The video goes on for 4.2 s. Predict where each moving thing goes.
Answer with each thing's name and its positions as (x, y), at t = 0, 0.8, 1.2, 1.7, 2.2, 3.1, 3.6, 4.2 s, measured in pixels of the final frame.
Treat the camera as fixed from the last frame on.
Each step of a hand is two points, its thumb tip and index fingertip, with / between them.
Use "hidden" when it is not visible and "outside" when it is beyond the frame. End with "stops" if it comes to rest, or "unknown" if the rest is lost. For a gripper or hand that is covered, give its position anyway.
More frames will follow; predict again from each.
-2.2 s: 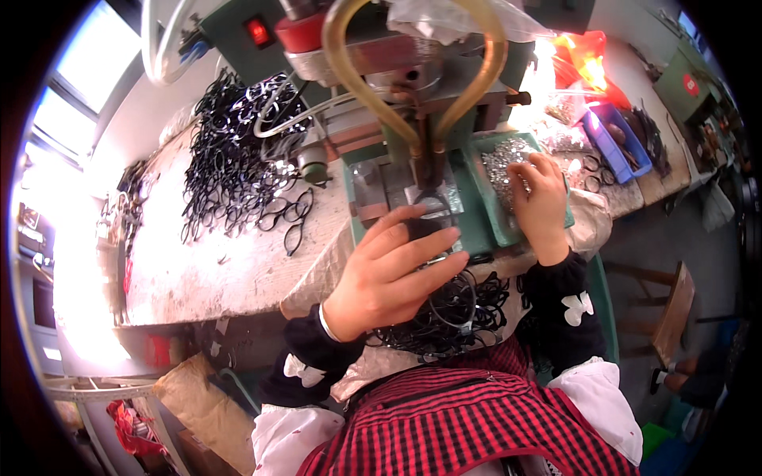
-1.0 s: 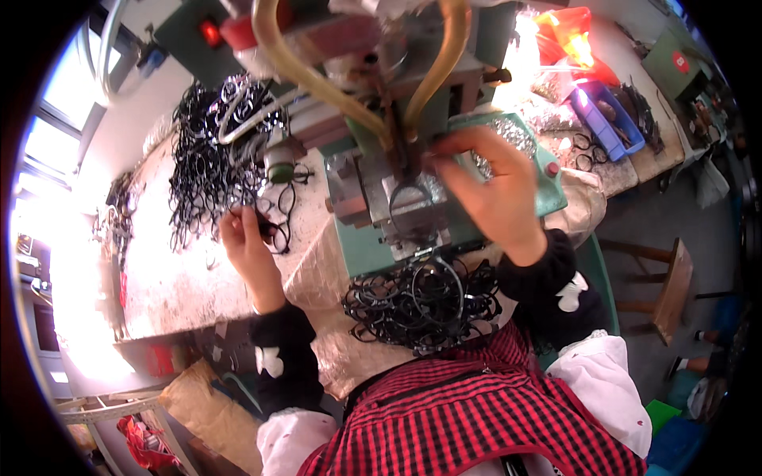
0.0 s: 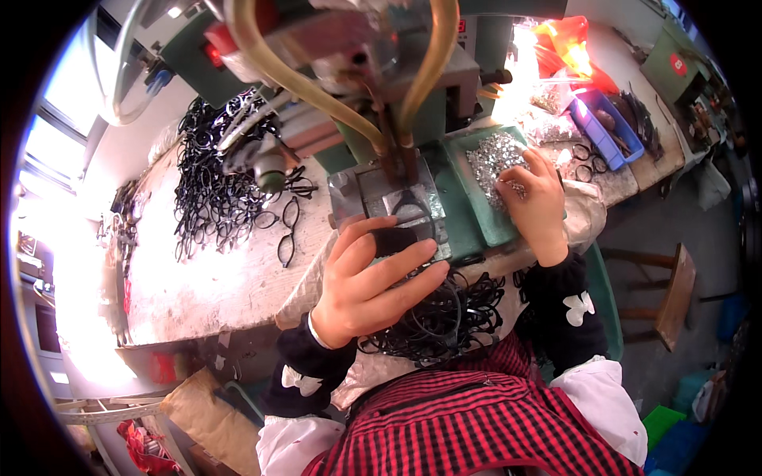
black eyeglass frame: (410, 224) (418, 249) (418, 249) (418, 249) hidden hidden hidden hidden
black eyeglass frame: (289, 232) (289, 232) (286, 247) (345, 276) (420, 244) (417, 247) (417, 247) hidden
black eyeglass frame: hidden hidden hidden hidden hidden hidden (264, 239) (329, 254)
left hand: (414, 280)/(439, 269) (283, 252)/(276, 247) (262, 232)/(275, 239) (366, 325)/(324, 324) (473, 311)/(442, 309) (246, 244)/(236, 237) (252, 230)/(260, 230) (325, 343)/(327, 320)
right hand: (505, 185)/(509, 175) (493, 166)/(490, 155) (488, 199)/(488, 178) (416, 192)/(423, 140) (503, 184)/(506, 175) (509, 178)/(508, 168) (459, 192)/(456, 171) (426, 207)/(430, 148)

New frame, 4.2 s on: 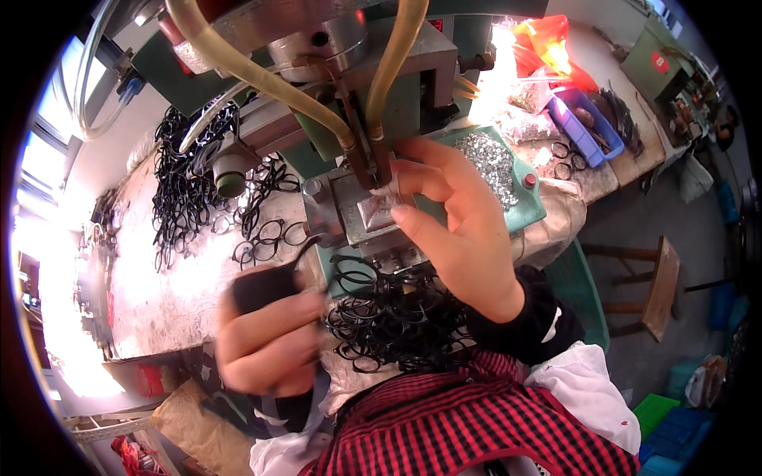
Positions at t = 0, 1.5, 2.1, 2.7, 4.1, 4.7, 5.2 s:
black eyeglass frame: (305, 262) (394, 252) hidden hidden hidden hidden hidden
black eyeglass frame: hidden (213, 280) (207, 295) (216, 210) (390, 253) stops
black eyeglass frame: hidden hidden hidden hidden (280, 233) (258, 241) (218, 216)
left hand: (303, 355)/(304, 333) (214, 280)/(215, 279) (181, 302)/(184, 250) (201, 229)/(201, 191) (265, 246)/(266, 235) (241, 241)/(250, 236) (210, 237)/(210, 195)
right hand: (401, 212)/(404, 151) (505, 183)/(507, 174) (404, 179)/(403, 167) (382, 199)/(397, 143) (475, 165)/(470, 158) (422, 190)/(416, 176) (393, 200)/(403, 133)

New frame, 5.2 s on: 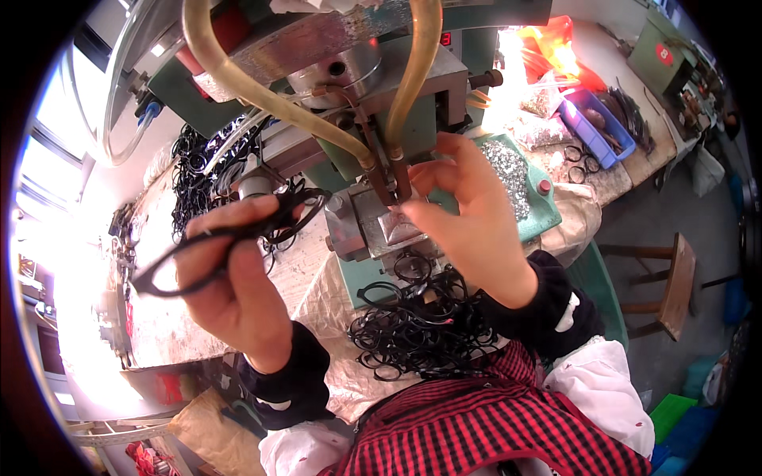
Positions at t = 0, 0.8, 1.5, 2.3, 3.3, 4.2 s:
black eyeglass frame: (248, 232) (414, 250) (419, 266) (419, 266) hidden hidden
black eyeglass frame: hidden (264, 256) (280, 251) (331, 283) (273, 223) (467, 267)
left hand: (242, 252)/(240, 213) (419, 304)/(436, 291) (262, 266)/(258, 268) (370, 361)/(326, 338) (183, 201)/(227, 210) (432, 427)/(398, 404)
right hand: (415, 212)/(422, 147) (501, 183)/(503, 177) (530, 198)/(531, 191) (408, 209)/(415, 156) (404, 216)/(414, 165) (517, 182)/(514, 178)

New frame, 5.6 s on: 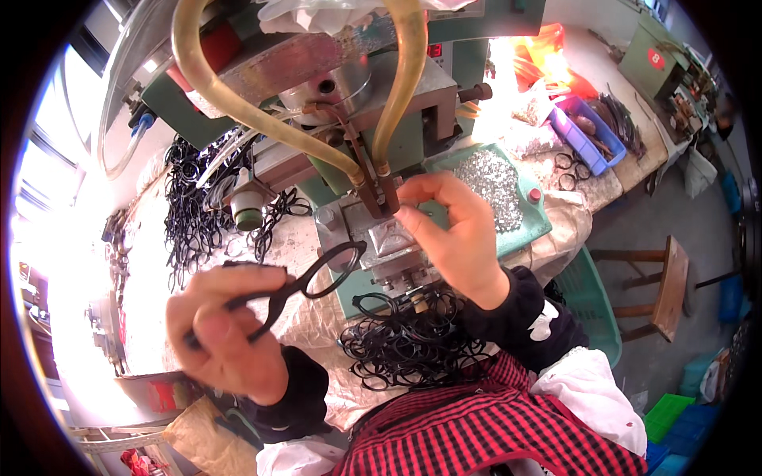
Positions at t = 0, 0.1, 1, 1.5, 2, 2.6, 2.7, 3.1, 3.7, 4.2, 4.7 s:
black eyeglass frame: (288, 290) (287, 304) (405, 271) (401, 274) (401, 274) (401, 274) (401, 274) hidden hidden hidden hidden
left hand: (197, 311)/(232, 312) (179, 345)/(224, 324) (468, 329)/(427, 327) (351, 360)/(328, 346) (263, 222)/(256, 220) (240, 255)/(231, 255) (230, 249)/(222, 250) (254, 347)/(258, 335) (407, 309)/(422, 303) (194, 283)/(191, 275) (253, 255)/(248, 257)
right hand: (404, 209)/(405, 202) (403, 214)/(405, 204) (517, 202)/(522, 176) (490, 198)/(488, 193) (498, 202)/(495, 193) (409, 218)/(414, 172) (400, 221)/(406, 171) (471, 214)/(471, 198) (470, 190)/(472, 180) (483, 188)/(481, 181) (493, 211)/(492, 201)

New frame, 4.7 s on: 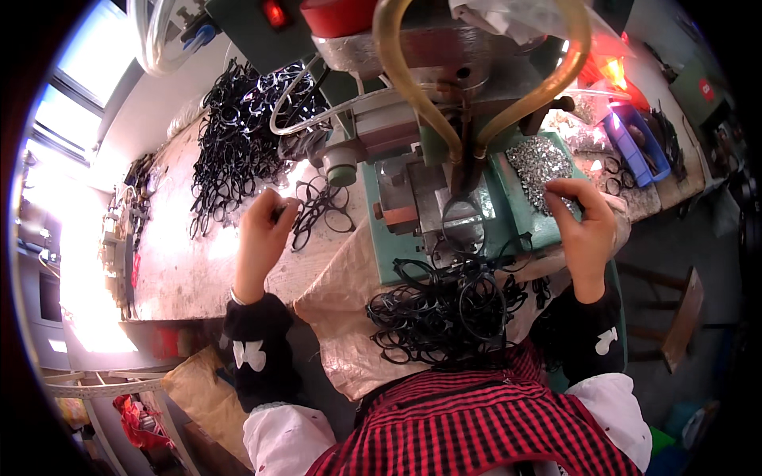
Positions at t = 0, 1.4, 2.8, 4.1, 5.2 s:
black eyeglass frame: hidden (454, 228) (449, 245) hidden hidden
black eyeglass frame: hidden hidden hidden (464, 226) (453, 238)
left hand: (285, 208)/(280, 209) (500, 308)/(486, 303) (238, 169)/(240, 169) (460, 278)/(483, 270) (231, 191)/(224, 189)
right hand: (547, 197)/(548, 186) (560, 172)/(564, 161) (544, 187)/(543, 178) (543, 179)/(544, 173) (501, 186)/(506, 162)

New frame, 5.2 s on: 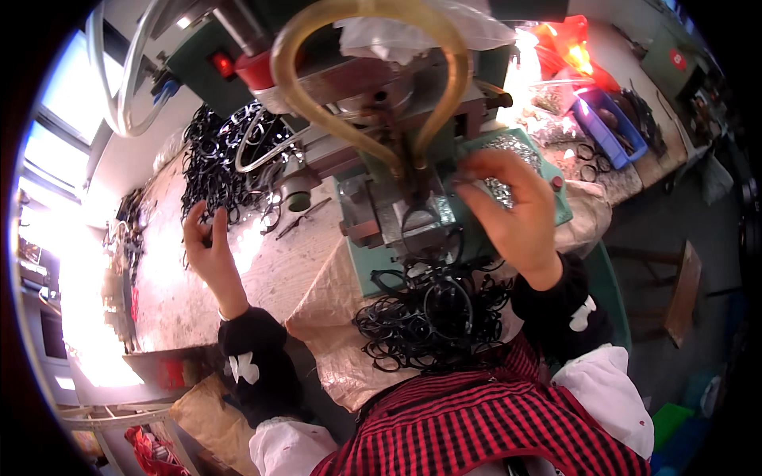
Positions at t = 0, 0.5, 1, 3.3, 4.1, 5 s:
black eyeglass frame: hidden (257, 203) (426, 230) hidden hidden hidden
black eyeglass frame: hidden hidden hidden (195, 210) (419, 299) hidden
left hand: (220, 215)/(214, 213) (234, 237)/(235, 202) (427, 281)/(450, 276) (243, 199)/(274, 181) (408, 314)/(406, 275) (319, 248)/(308, 228)
right hand: (467, 189)/(470, 166) (426, 197)/(434, 147) (513, 186)/(517, 174) (421, 201)/(434, 154) (416, 315)/(439, 313) (500, 293)/(515, 287)

